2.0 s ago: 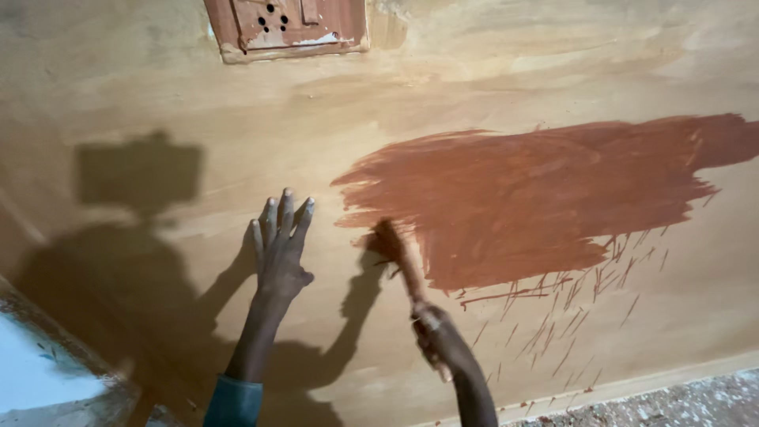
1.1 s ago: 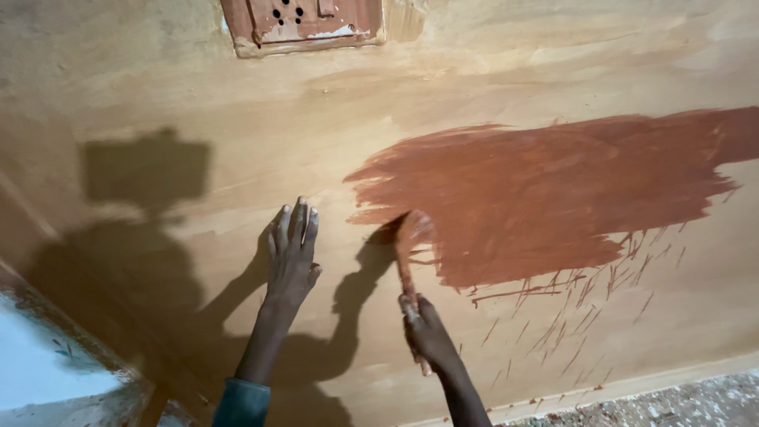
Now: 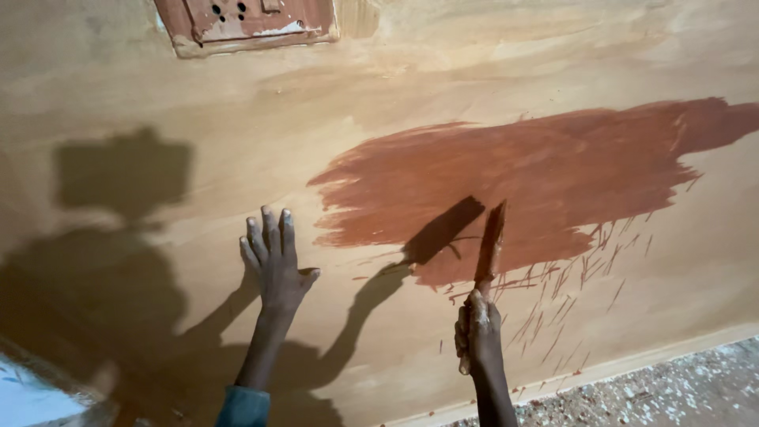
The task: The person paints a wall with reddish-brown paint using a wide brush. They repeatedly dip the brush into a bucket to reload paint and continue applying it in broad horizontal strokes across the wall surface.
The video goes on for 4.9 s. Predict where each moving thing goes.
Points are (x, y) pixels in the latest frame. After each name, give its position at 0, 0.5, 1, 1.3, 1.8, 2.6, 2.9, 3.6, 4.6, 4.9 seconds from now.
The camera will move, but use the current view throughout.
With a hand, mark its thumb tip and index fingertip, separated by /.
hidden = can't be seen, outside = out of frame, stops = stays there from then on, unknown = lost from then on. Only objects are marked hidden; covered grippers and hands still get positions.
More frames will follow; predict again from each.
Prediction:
wide paintbrush: (484, 275) (416, 283) (362, 315) (413, 296) (481, 292) (381, 310) (444, 288) (469, 289) (376, 323) (442, 309)
left hand: (321, 272)/(286, 212) (311, 265)/(302, 206) (302, 275)/(294, 219) (312, 279)/(284, 224) (306, 281)/(285, 223) (315, 280)/(306, 232) (318, 277)/(299, 234) (326, 279)/(300, 236) (318, 265)/(324, 224) (331, 275)/(317, 222)
right hand: (476, 292)/(470, 315) (401, 307)/(405, 314) (359, 344)/(367, 349) (410, 315)/(411, 327) (466, 300)/(465, 317) (379, 334)/(383, 331) (440, 310)/(440, 318) (457, 306)/(460, 318) (378, 349)/(382, 341) (436, 329)/(432, 333)

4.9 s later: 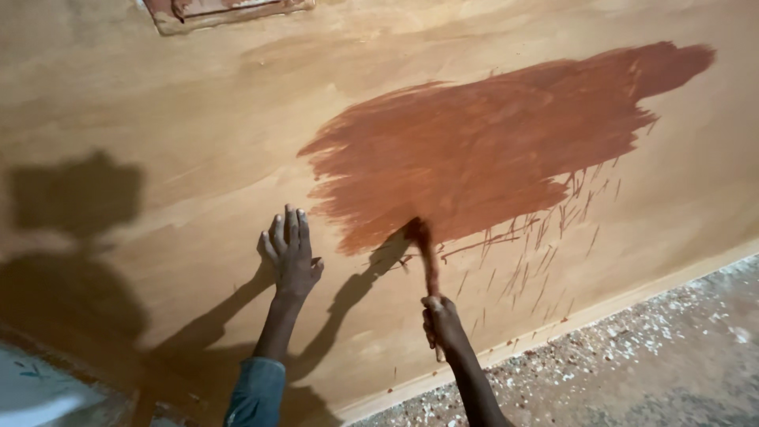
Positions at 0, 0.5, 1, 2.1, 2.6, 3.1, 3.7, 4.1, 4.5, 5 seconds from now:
wide paintbrush: (432, 280) (406, 280) (385, 312) (393, 318) (457, 285) (410, 292) (376, 202) (378, 281) (385, 342) (343, 194)
left hand: (321, 262)/(301, 211) (301, 259)/(310, 210) (308, 240)/(312, 207) (314, 289)/(322, 242) (324, 291)/(312, 241) (299, 289)/(312, 239) (287, 234)/(276, 213) (289, 235)/(280, 211) (287, 227)/(286, 221) (280, 189)/(242, 167)
right hand: (429, 299)/(425, 304) (398, 298)/(402, 303) (385, 334)/(391, 336) (394, 338)/(397, 341) (450, 293)/(452, 305) (404, 301)/(406, 314) (395, 219)/(380, 232) (390, 293)/(385, 315) (398, 349)/(389, 368) (363, 211)/(371, 234)

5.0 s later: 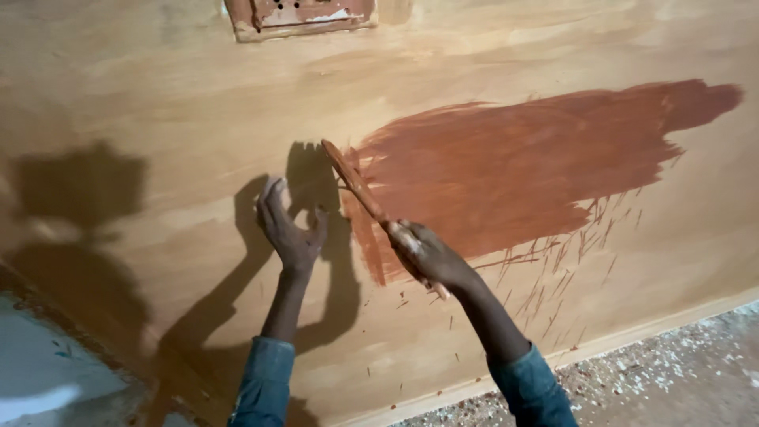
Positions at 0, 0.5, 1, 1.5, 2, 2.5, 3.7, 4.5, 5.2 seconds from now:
wide paintbrush: (375, 211) (467, 166) (540, 150) (461, 171) (585, 148) (458, 178) (575, 149) (646, 392) outside
left hand: (314, 206)/(282, 185) (341, 184)/(318, 146) (377, 172)/(359, 130) (447, 107)/(425, 69) (464, 134)/(473, 85) (494, 89)/(486, 64) (512, 99)/(534, 36) (456, 384)/(435, 352) outside
right hand: (395, 226)/(400, 249) (478, 176)/(466, 199) (544, 168)/(531, 186) (473, 195)/(482, 200) (569, 166)/(570, 178) (471, 210)/(484, 198) (580, 171)/(584, 186) (641, 424)/(648, 420) outside

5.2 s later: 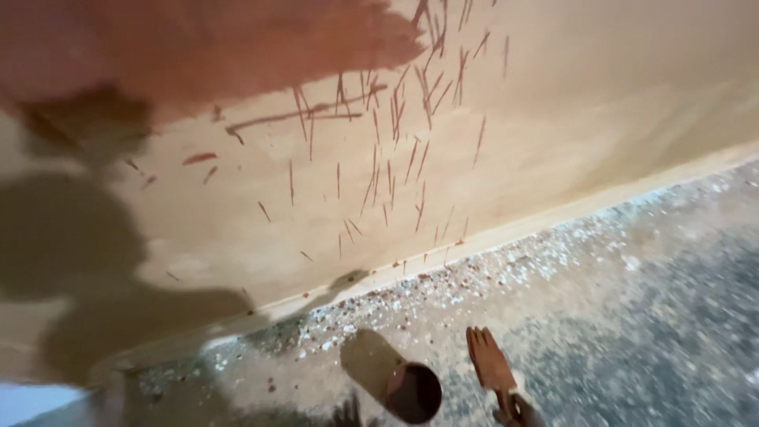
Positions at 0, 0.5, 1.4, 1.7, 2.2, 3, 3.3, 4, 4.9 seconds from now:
wide paintbrush: (498, 380) (447, 361) (429, 384) (424, 377) (418, 378) (420, 386) (434, 377) (454, 367) (447, 372)
left hand: (369, 374)/(343, 352) (411, 379)/(389, 358) (411, 386)/(393, 364) (409, 385)/(396, 365) (403, 385)/(396, 368) (407, 389)/(394, 365) (403, 386)/(394, 363) stops
right hand: (482, 390)/(492, 384) (457, 388)/(464, 376) (448, 390)/(443, 384) (425, 380)/(428, 380) (429, 379)/(419, 375) (425, 392)/(430, 389) (448, 369)/(437, 373) (472, 364)/(463, 358) (457, 373)/(455, 365)

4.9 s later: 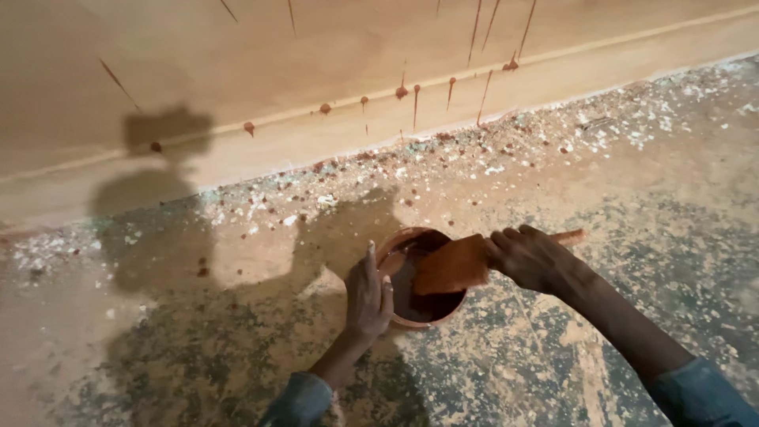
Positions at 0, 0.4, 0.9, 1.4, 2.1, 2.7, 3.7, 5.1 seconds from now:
wide paintbrush: (477, 259) (464, 259) (486, 252) (512, 256) (515, 271) (513, 286) (492, 281) (503, 284)
right hand: (497, 259)/(492, 246) (466, 256)/(500, 258) (480, 254)/(524, 256) (508, 258)/(561, 265) (534, 269)/(527, 256) (541, 281)/(486, 280) (515, 275)/(466, 271) (513, 277)/(530, 308)

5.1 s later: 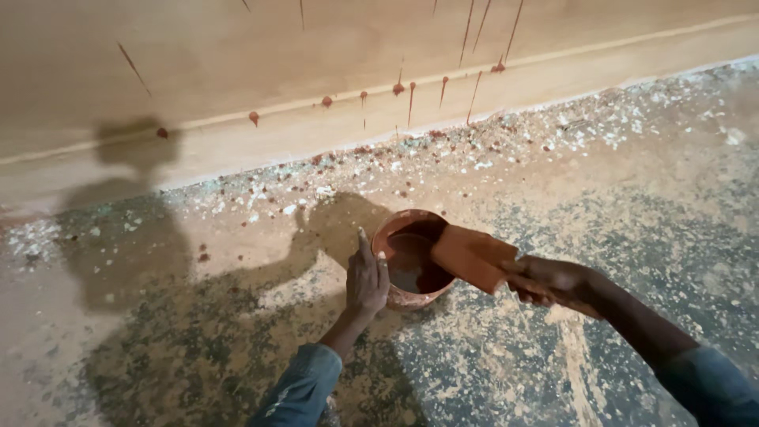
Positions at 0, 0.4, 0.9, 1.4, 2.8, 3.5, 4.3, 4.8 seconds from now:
wide paintbrush: (498, 268) (529, 223) outside hidden hidden hidden hidden hidden
left hand: (383, 257)/(359, 232) (411, 226)/(379, 171) outside unknown
right hand: (507, 261)/(523, 290) (533, 219)/(556, 255) outside unknown

